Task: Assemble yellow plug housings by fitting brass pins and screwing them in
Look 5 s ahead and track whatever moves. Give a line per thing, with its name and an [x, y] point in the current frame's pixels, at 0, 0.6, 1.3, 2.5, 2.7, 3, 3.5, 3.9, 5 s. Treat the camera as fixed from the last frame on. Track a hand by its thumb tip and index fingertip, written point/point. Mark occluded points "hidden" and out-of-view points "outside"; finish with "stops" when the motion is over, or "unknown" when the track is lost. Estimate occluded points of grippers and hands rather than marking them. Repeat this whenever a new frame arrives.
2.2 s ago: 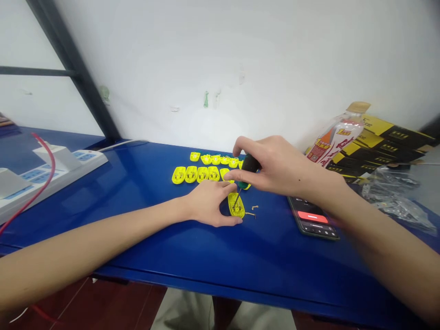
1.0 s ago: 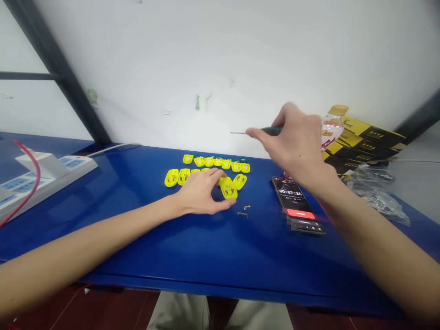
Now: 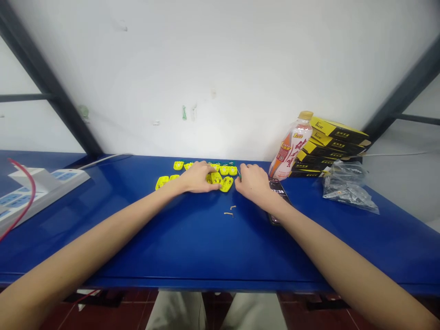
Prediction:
yellow plug housing: [227, 184] [230, 185] [230, 188] [216, 205] [216, 204] [217, 207] [215, 206] [216, 205] [221, 208]
brass pin: [228, 214] [228, 214] [228, 214] [230, 216] [229, 216] [226, 207] [221, 193] [219, 192] [222, 198]
left hand: [221, 186]/[215, 177] [223, 188]/[217, 178] [219, 183]/[220, 173] [227, 214]/[212, 200] [226, 215]/[213, 202] [225, 221]/[215, 201] [222, 204]/[206, 200] [219, 219]/[215, 201] [229, 226]/[219, 203]
right hand: [240, 178]/[240, 175] [228, 192]/[228, 182] [224, 197]/[230, 185] [235, 216]/[229, 218] [231, 216]/[228, 219] [231, 205]/[231, 209] [227, 194]/[222, 194] [221, 195]/[216, 196] [223, 198]/[221, 200]

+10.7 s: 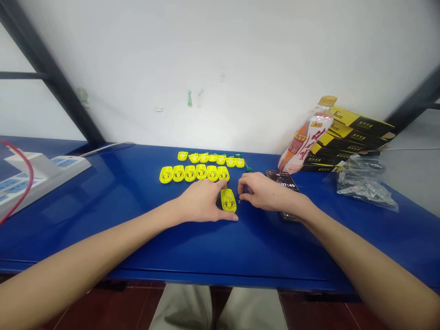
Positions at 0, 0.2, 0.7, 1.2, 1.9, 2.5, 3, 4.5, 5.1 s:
green and black screwdriver: [249, 170] [249, 170] [249, 170] [249, 170] [249, 170] [249, 170] [249, 170] [251, 171] [283, 138]
brass pin: [241, 201] [241, 201] [241, 200] [231, 188] hidden hidden hidden hidden hidden
left hand: [241, 220]/[223, 195] [240, 220]/[224, 193] [242, 220]/[225, 191] [241, 219]/[224, 195] [240, 217]/[222, 197] [240, 217]/[225, 195] [240, 216]/[223, 196] [242, 218]/[227, 190] [238, 217]/[230, 188]
right hand: [244, 196]/[243, 198] [248, 195]/[246, 199] [245, 198]/[246, 200] [236, 189]/[231, 192] [235, 194]/[224, 195] [235, 193]/[229, 201] [233, 194]/[227, 199] [251, 176]/[261, 177] [279, 138]/[281, 139]

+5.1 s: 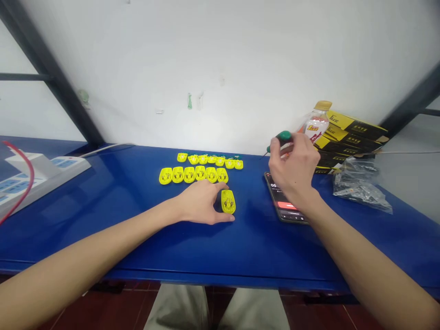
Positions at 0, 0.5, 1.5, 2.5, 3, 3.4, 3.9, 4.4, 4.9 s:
green and black screwdriver: [279, 141] [249, 167] [245, 167] stops
right hand: [276, 142]/[278, 142] [253, 159]/[259, 142] [249, 162]/[251, 146] [232, 160]/[235, 157] [238, 164]/[240, 161] [235, 158]/[245, 159] [231, 160]/[232, 156] [232, 159]/[228, 153] [232, 161]/[228, 151]

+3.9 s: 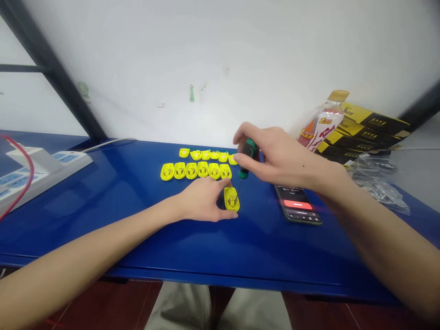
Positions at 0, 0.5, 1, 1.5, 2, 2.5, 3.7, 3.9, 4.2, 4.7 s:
right hand: [236, 155]/[238, 152] [238, 154]/[233, 148] [238, 157]/[233, 146] [237, 154]/[236, 148] [238, 156]/[238, 149] [242, 154]/[235, 146] [239, 159]/[237, 151] [240, 162]/[234, 150] [238, 164]/[232, 149] [236, 154]/[245, 153]

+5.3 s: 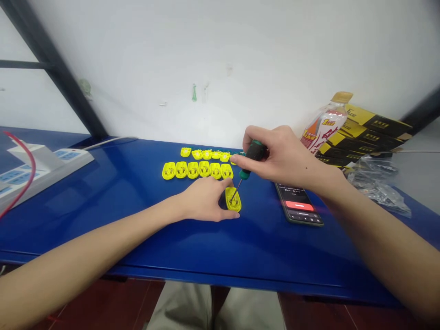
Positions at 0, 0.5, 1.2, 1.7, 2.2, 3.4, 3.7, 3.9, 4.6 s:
right hand: [235, 157]/[245, 155] [234, 154]/[247, 152] [238, 159]/[224, 140] [234, 158]/[237, 150] [234, 160]/[232, 146] [237, 159]/[232, 145] [235, 160]/[230, 144] [234, 160]/[234, 142] [236, 163]/[230, 146]

